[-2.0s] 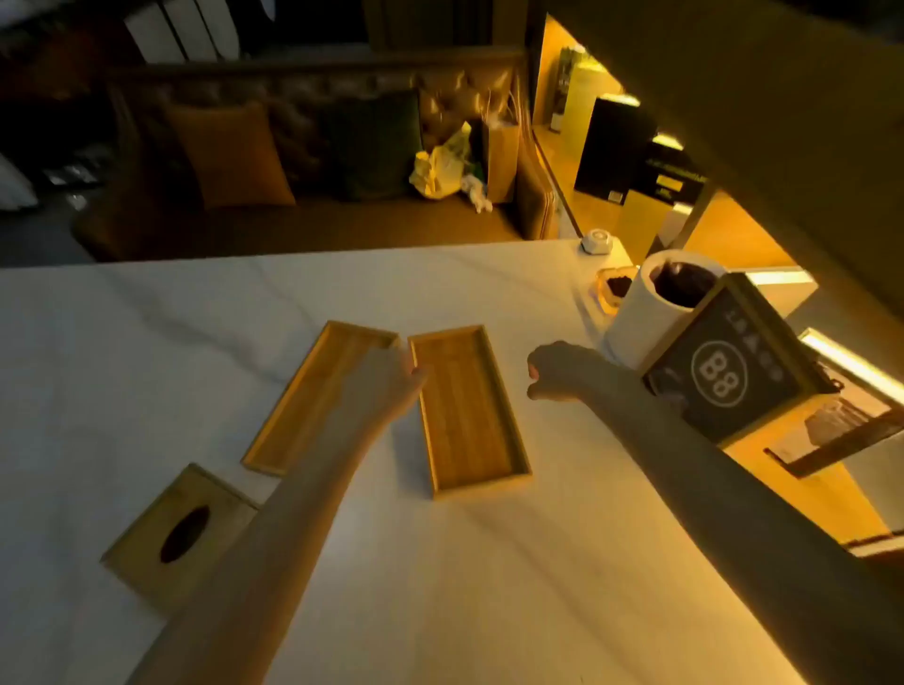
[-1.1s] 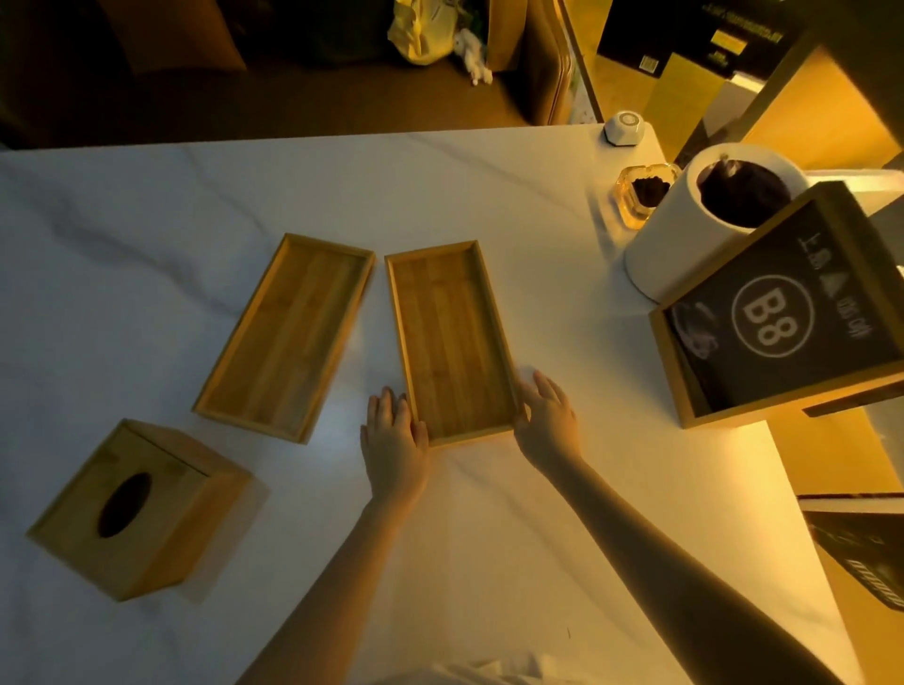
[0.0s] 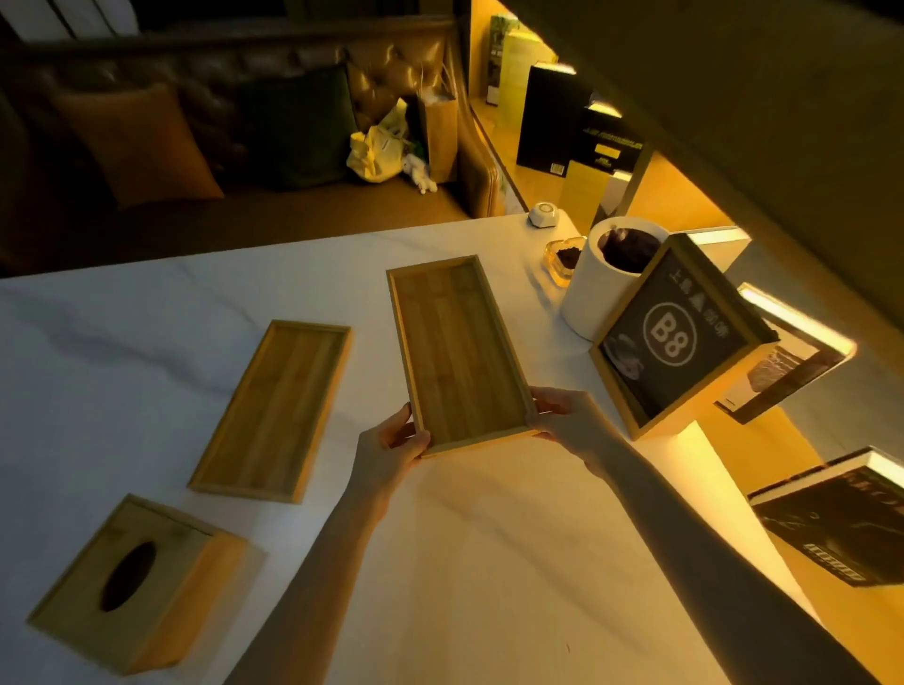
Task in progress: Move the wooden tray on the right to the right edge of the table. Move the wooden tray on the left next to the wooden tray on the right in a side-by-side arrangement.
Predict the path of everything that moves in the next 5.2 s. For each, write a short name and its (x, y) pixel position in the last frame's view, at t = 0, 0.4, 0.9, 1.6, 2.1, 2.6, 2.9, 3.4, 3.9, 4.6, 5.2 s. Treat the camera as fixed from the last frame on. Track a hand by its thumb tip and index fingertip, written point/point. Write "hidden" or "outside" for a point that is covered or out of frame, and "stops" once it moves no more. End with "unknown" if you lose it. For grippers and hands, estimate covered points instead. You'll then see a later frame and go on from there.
rectangular wooden tray: (460, 353) (536, 346) (555, 362) (548, 366) stops
left hand: (428, 432)/(428, 403) (505, 414)/(502, 392) (536, 419)/(525, 400) (530, 421)/(524, 411) (523, 425)/(519, 425) (538, 467)/(518, 427) (548, 467)/(519, 424) (546, 472)/(520, 427) (545, 466)/(522, 423) (311, 408)/(303, 431) (227, 432)/(214, 395)
right hand: (527, 421)/(516, 392) (600, 407)/(592, 383) (620, 421)/(612, 398) (616, 416)/(607, 405) (607, 424)/(603, 415) (583, 473)/(593, 428) (589, 471)/(598, 429) (591, 466)/(603, 425) (585, 463)/(594, 427) (397, 397)/(401, 397) (307, 455)/(336, 416)

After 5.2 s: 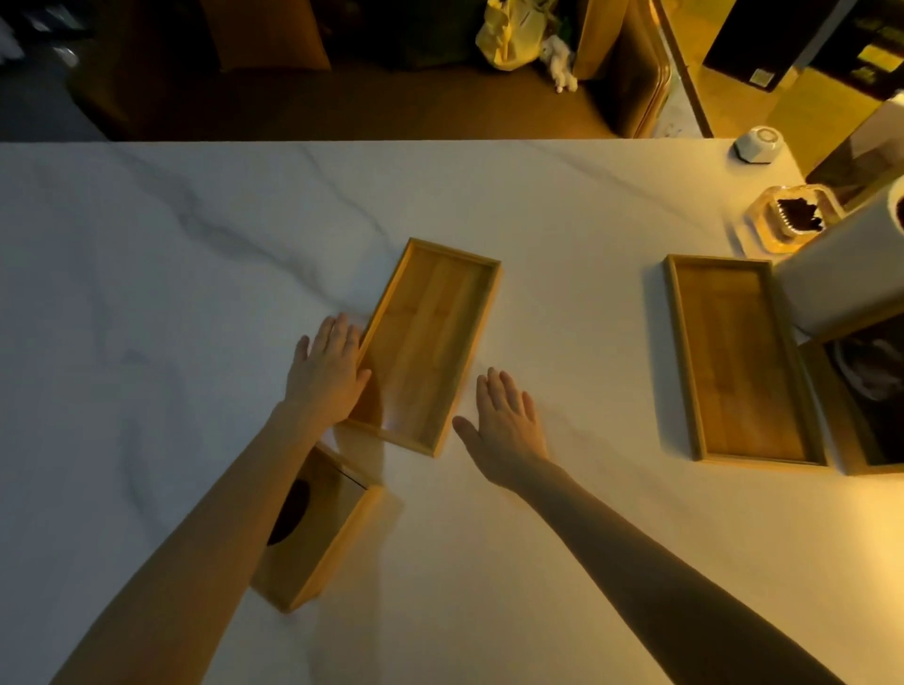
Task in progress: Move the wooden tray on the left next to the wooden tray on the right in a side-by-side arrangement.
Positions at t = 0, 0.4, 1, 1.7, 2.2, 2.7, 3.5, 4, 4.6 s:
rectangular wooden tray: (422, 345) (423, 342) (459, 333) (610, 326) (610, 345) (607, 340) (621, 344) (630, 348) (643, 354)
left hand: (367, 366)/(354, 320) (355, 362)/(358, 368) (404, 361)/(406, 327) (548, 367)/(543, 327) (557, 383)/(556, 349) (560, 380)/(556, 346) (595, 435)/(554, 394) (616, 452)/(568, 408) (638, 471)/(580, 416)
right hand: (455, 412)/(484, 370) (432, 419)/(456, 375) (495, 406)/(490, 372) (653, 419)/(647, 373) (659, 423)/(647, 385) (655, 419)/(649, 391) (654, 469)/(652, 446) (662, 476)/(661, 461) (687, 482)/(678, 467)

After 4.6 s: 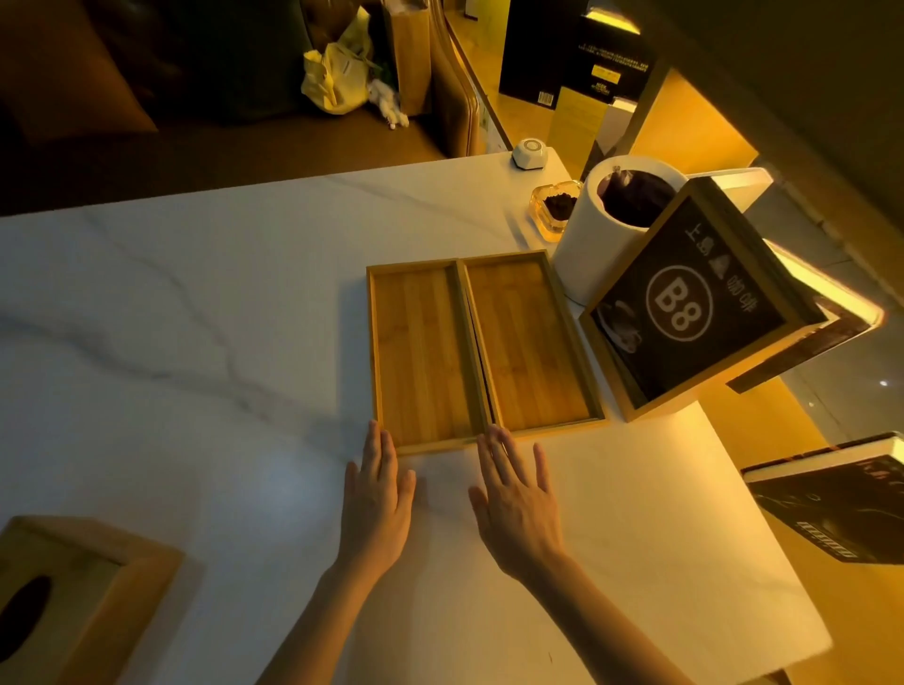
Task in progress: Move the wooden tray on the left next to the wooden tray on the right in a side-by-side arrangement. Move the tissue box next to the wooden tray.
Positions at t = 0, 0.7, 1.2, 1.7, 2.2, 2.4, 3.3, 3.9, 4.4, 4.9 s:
wooden tissue box: (68, 605) (68, 605) (68, 605) (68, 605) (68, 605) (68, 605) (52, 614) (147, 520) (439, 450) (625, 533)
left hand: (418, 468)/(386, 427) (428, 477)/(398, 434) (428, 469)/(399, 435) (419, 472)/(397, 433) (342, 450)/(338, 481) (169, 492)/(189, 516) outside (16, 575)/outside (348, 474)/(350, 466) (574, 518)/(556, 521)
right hand: (474, 466)/(487, 453) (486, 496)/(495, 449) (483, 484)/(492, 433) (486, 494)/(491, 446) (438, 425)/(445, 423) (320, 406)/(332, 408) (87, 609)/(123, 583) (196, 504)/(221, 509) (520, 477)/(515, 459) (708, 575)/(696, 550)

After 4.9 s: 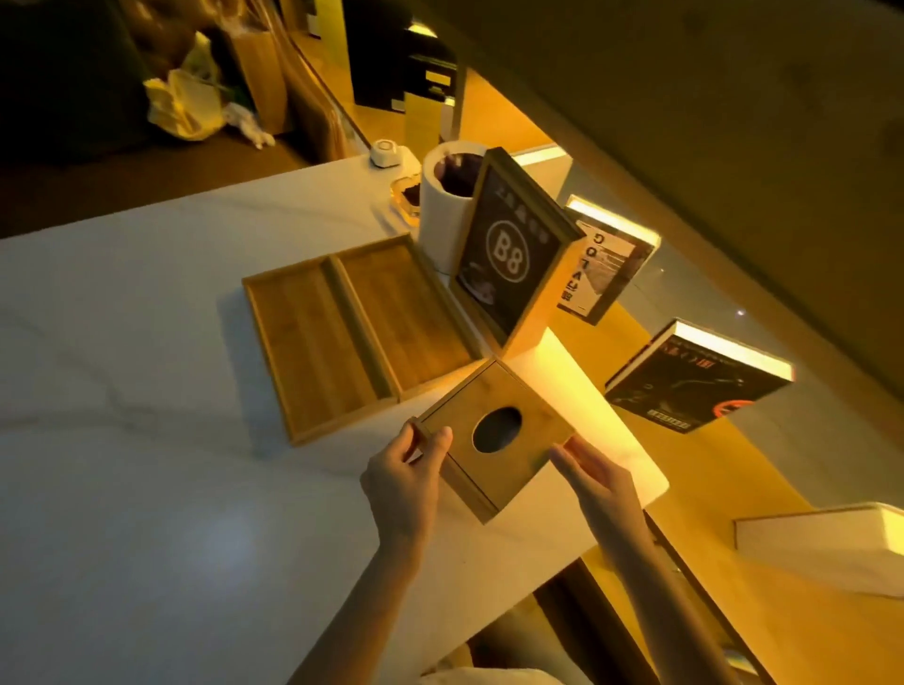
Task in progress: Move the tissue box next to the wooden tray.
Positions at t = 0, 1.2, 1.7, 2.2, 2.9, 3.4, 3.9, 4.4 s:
wooden tissue box: (496, 438) (513, 445) (516, 434) (536, 395) (567, 363) (571, 358) stops
left hand: (444, 429)/(435, 440) (486, 467)/(445, 419) (502, 463)/(455, 414) (515, 418)/(485, 367) (545, 384)/(513, 336) (550, 380)/(517, 333) (552, 381)/(518, 334) (506, 360)/(490, 344)
right hand: (549, 443)/(541, 429) (526, 474)/(561, 427) (503, 498)/(539, 438) (513, 449)/(555, 405) (550, 410)/(585, 371) (556, 404)/(588, 365) (557, 403)/(590, 363) (525, 382)/(534, 349)

